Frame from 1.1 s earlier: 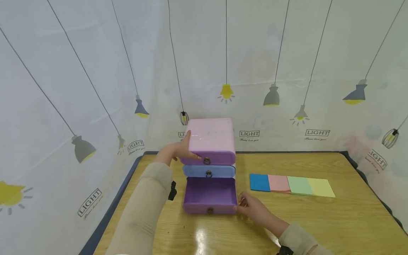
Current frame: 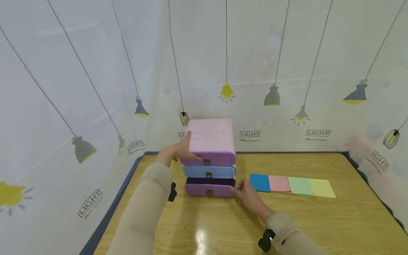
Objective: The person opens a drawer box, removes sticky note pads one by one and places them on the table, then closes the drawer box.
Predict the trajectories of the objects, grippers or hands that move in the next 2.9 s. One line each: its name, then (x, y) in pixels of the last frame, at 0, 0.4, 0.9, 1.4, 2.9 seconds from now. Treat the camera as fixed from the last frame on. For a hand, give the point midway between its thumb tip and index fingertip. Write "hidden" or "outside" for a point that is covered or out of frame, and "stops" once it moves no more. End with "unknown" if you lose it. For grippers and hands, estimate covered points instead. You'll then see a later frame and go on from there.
right hand: (234, 184) (235, 180) (234, 177) (235, 176) unknown

